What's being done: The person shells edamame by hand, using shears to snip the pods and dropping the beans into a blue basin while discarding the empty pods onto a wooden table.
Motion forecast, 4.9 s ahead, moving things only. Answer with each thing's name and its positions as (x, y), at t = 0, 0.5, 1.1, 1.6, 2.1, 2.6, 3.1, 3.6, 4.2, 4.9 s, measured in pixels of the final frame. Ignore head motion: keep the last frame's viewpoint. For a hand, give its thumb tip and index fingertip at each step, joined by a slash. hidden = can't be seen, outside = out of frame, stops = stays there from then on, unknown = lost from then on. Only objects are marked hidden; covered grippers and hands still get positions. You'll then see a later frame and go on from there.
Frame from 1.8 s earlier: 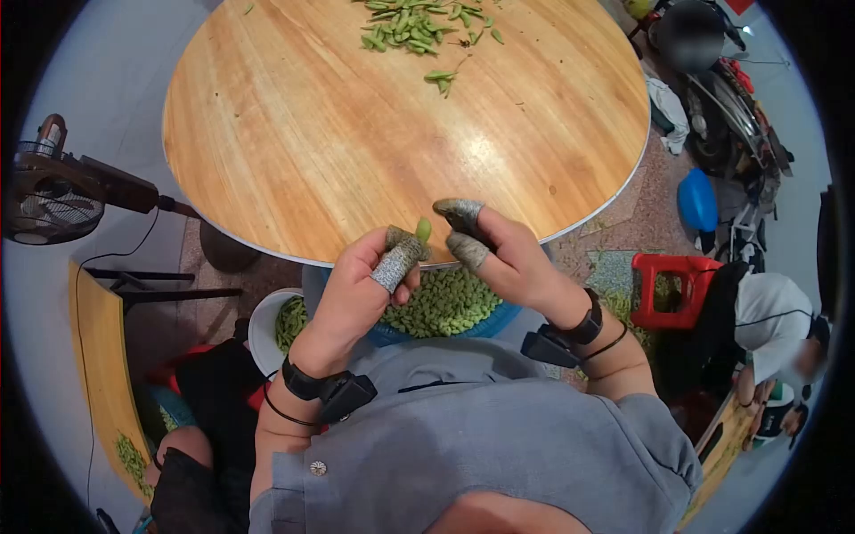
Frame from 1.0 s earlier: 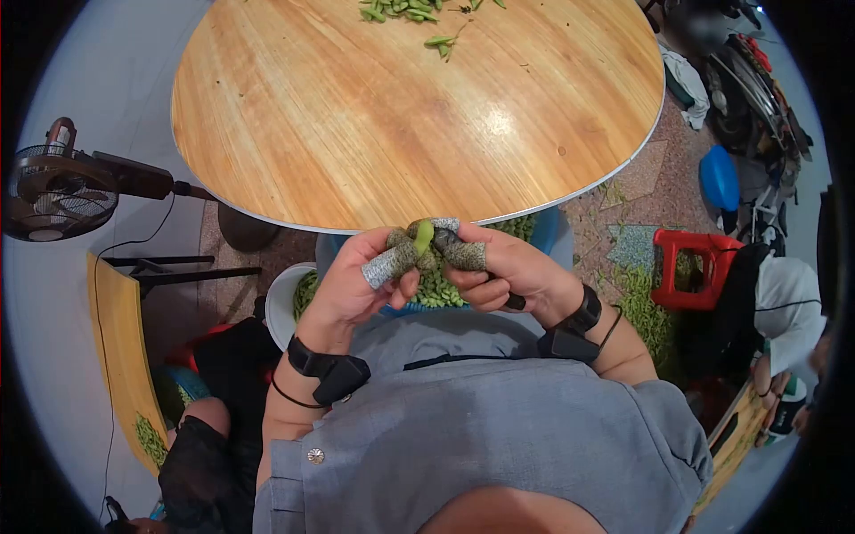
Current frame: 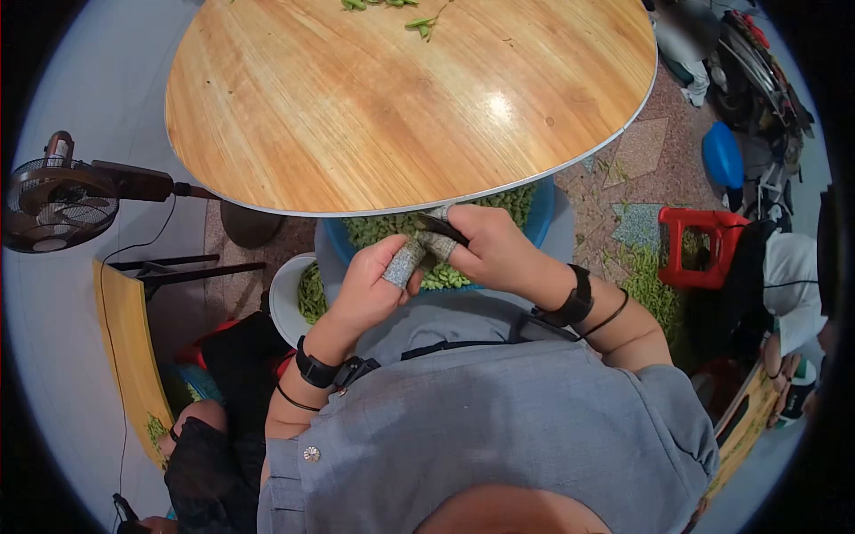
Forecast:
small black shears: (442, 228) (447, 250) (433, 233) (442, 237) (432, 247) (410, 13) (447, 53) (414, 39) (400, 38) (385, 39)
green edamame pod: (418, 238) (416, 255) (405, 257) (400, 258) (367, 277) hidden hidden hidden hidden hidden
edamame sprig with thin stem: (423, 25) (423, 25) (423, 25) (423, 25) (423, 25) (426, 46) (428, 69) (418, 73) hidden hidden
green edamame pod: hidden hidden hidden hidden hidden hidden hidden (386, 63) (428, 80) (428, 80)
left hand: (411, 257)/(422, 264) (403, 267)/(410, 280) (398, 257)/(406, 263) (398, 265)/(406, 264) (355, 255)/(364, 253) (310, 288)/(299, 285) (355, 261)/(351, 252) (371, 262)/(370, 246) (440, 401)/(453, 382) (460, 282)/(471, 261)
right hand: (442, 238)/(438, 224) (436, 260)/(451, 261) (416, 253)/(415, 255) (419, 260)/(423, 245) (423, 260)/(431, 255) (407, 23)/(419, 15) (446, 75)/(458, 64) (420, 60)/(435, 56) (640, 73)/(643, 77) (379, 52)/(390, 42)

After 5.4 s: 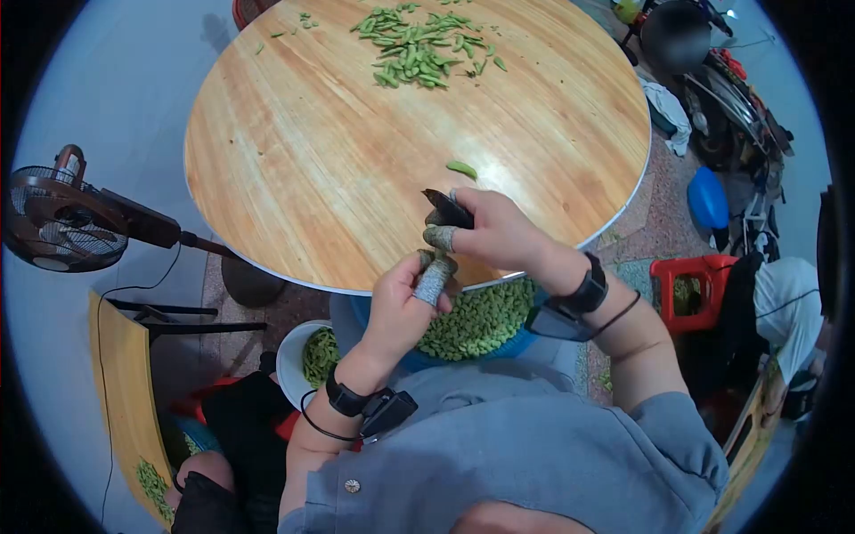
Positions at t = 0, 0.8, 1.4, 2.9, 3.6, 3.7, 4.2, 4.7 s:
small black shears: (449, 208) (495, 284) (480, 306) (485, 309) (482, 316) (480, 313) (471, 309) (475, 228)
green edamame pod: (435, 181) (467, 278) (456, 301) (456, 335) (460, 337) (461, 337) (456, 333) hidden
left hand: (444, 265)/(450, 261) (449, 311)/(450, 300) (447, 314)/(438, 304) (439, 353)/(449, 350) (448, 349)/(459, 347) (449, 352)/(459, 350) (443, 347)/(450, 348) (321, 373)/(320, 362)
right hand: (434, 234)/(442, 225) (497, 300)/(464, 267) (486, 325)/(463, 314) (485, 326)/(487, 311) (474, 329)/(479, 323) (473, 330)/(477, 327) (470, 325)/(475, 316) (471, 248)/(476, 239)

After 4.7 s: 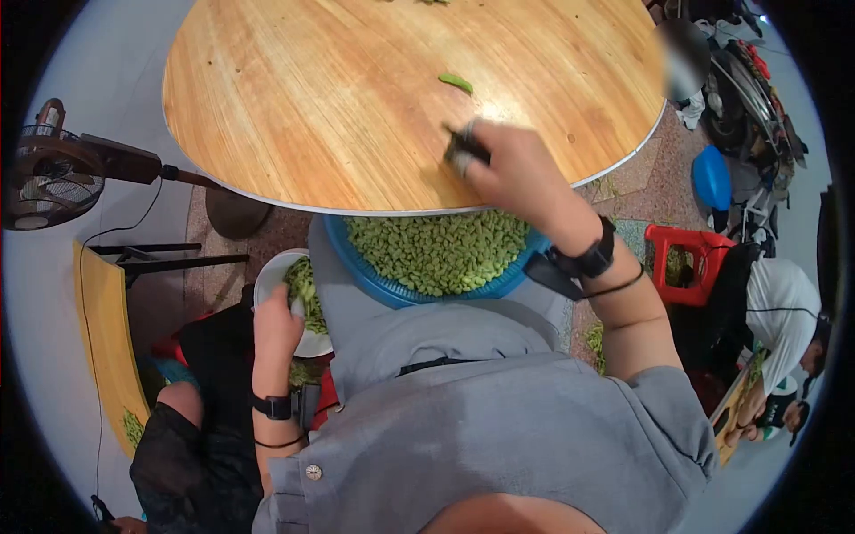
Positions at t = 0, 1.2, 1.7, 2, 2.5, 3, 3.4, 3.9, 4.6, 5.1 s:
small black shears: (466, 143) (463, 213) (455, 227) (457, 227) (476, 229) (476, 246) (414, 20) outside (494, 52) (405, 204)
green edamame pod: (457, 81) (428, 201) (420, 223) (422, 222) (433, 228) (400, 252) hidden hidden hidden hidden
handful of edamame pods: outside outside outside outside outside outside outside outside (450, 69) (456, 74)
left hand: (290, 304)/(290, 291) (424, 229)/(431, 211) (425, 234)/(423, 232) (404, 246)/(409, 237) (428, 264)/(441, 253) (389, 280)/(389, 267) (294, 297)/(290, 281) (317, 302)/(312, 293) (371, 274)/(366, 263) (384, 227)/(405, 224)
right hand: (459, 164)/(467, 156) (472, 232)/(441, 200) (465, 247)/(426, 218) (462, 248)/(428, 225) (469, 245)/(450, 222) (484, 259)/(498, 248) (418, 32)/(424, 21) outside (482, 64)/(483, 39) (419, 216)/(413, 195)

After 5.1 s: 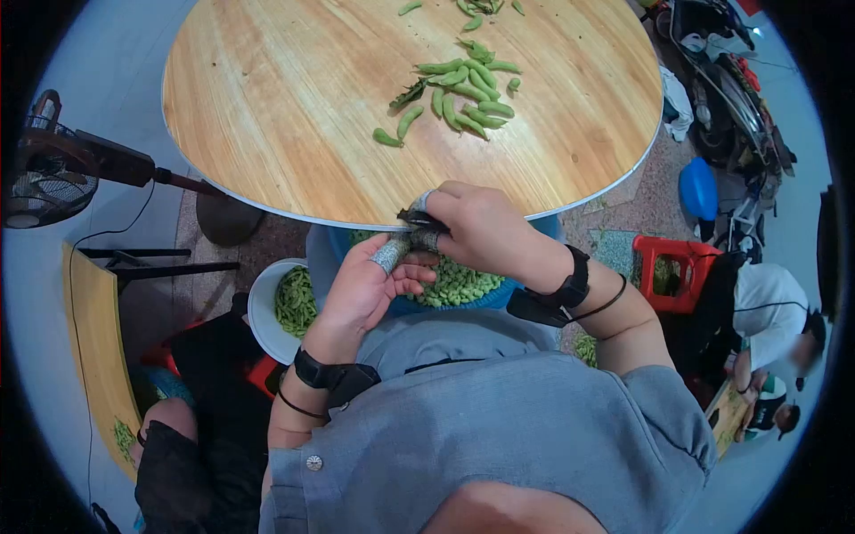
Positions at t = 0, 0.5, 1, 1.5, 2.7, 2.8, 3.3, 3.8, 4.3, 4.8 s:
small black shears: (421, 220) (464, 236) (474, 255) (479, 255) (480, 255) (474, 258) (462, 263) (470, 257) (432, 210) (407, 85)
green edamame pod: (418, 223) (419, 240) (433, 244) (439, 248) (434, 280) (437, 278) (421, 269) (433, 272) (396, 274) (388, 274)
dark withered leaf: (407, 93) (407, 93) (407, 93) (407, 93) (407, 93) (407, 93) (407, 93) (407, 93) (407, 93) (394, 155)
left hand: (399, 242)/(419, 240) (419, 265)/(429, 266) (432, 273)/(429, 264) (448, 267)/(452, 266) (438, 289)/(438, 290) (443, 291)/(442, 291) (423, 278)/(426, 282) (432, 282)/(437, 289) (386, 286)/(390, 280) (374, 287)/(381, 275)
right hand: (434, 232)/(430, 211) (459, 254)/(443, 236) (481, 274)/(462, 251) (484, 273)/(462, 262) (463, 270)/(464, 278) (460, 275)/(458, 281) (441, 278)/(446, 282) (459, 276)/(463, 263) (428, 226)/(434, 214) (423, 90)/(422, 80)

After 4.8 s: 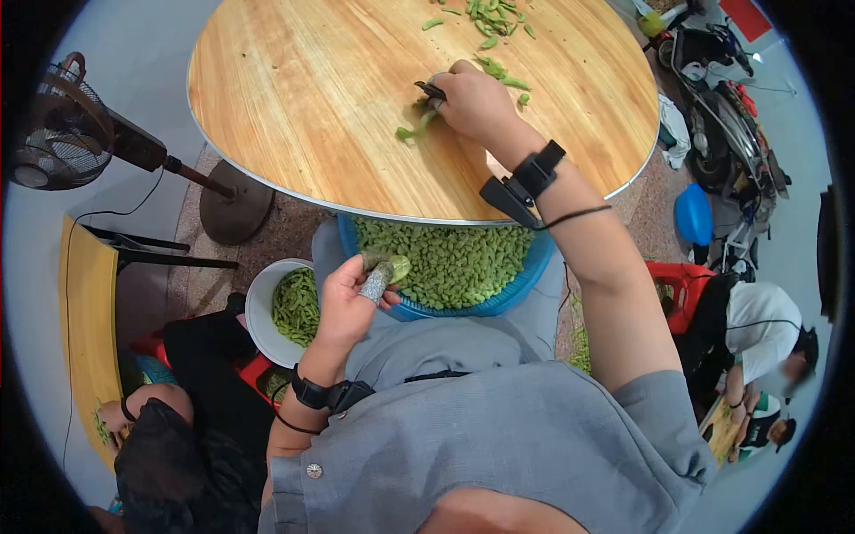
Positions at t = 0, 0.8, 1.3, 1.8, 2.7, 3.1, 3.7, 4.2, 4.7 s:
small black shears: (430, 91) (395, 208) (456, 167) (476, 180) (413, 122) (470, 241) (472, 270) (464, 263) (463, 267)
green edamame pod: (397, 268) (371, 244) hidden hidden hidden hidden hidden hidden hidden
dark withered leaf: (414, 154) (388, 250) (383, 253) (384, 261) hidden hidden hidden hidden hidden
short green edamame pod: (406, 133) (406, 133) (406, 133) (406, 133) (425, 209) (434, 245) (441, 259) stops
left hand: (387, 273)/(394, 263) (344, 242)/(375, 233) (351, 261)/(351, 254) (381, 261)/(380, 257) (335, 272)/(342, 249) (432, 263)/(441, 258) (434, 269)/(430, 260) (441, 271)/(436, 263) (430, 262)/(429, 272)
right hand: (444, 96)/(444, 88) (395, 228)/(394, 214) (441, 189)/(444, 179) (461, 200)/(470, 194) (413, 137)/(429, 131) (463, 258)/(453, 246) (473, 284)/(453, 254) (462, 279)/(443, 262) (466, 283)/(447, 266)

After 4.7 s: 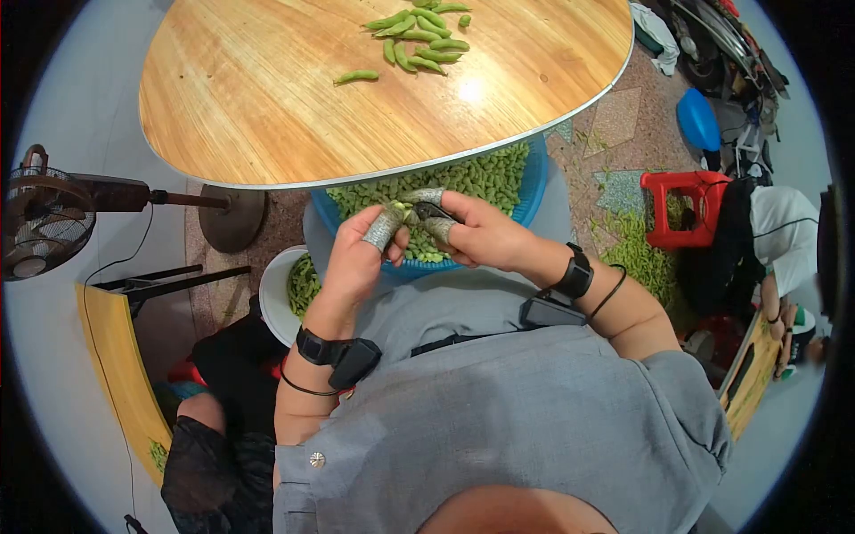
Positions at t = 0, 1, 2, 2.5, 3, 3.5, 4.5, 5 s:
small black shears: (433, 212) (431, 200) (420, 178) (409, 212) (433, 203) (429, 209) (461, 218) (445, 223)
short green edamame pod: (406, 211) (350, 227) hidden hidden hidden hidden hidden hidden
slender green edamame pod: (357, 76) (357, 76) (388, 189) (379, 224) (385, 201) (398, 199) (433, 227) (413, 225)
left hand: (395, 216)/(398, 227) (350, 247)/(349, 230) (324, 242)/(332, 207) (303, 287)/(296, 260) (385, 228)/(393, 228) (395, 224)/(397, 214) (418, 251)/(428, 254) (402, 248)/(406, 253)
right hand: (440, 229)/(416, 216) (438, 216)/(441, 197) (436, 192)/(397, 168) (421, 224)/(408, 206) (437, 226)/(416, 205) (442, 235)/(406, 212) (446, 235)/(444, 213) (449, 221)/(444, 195)

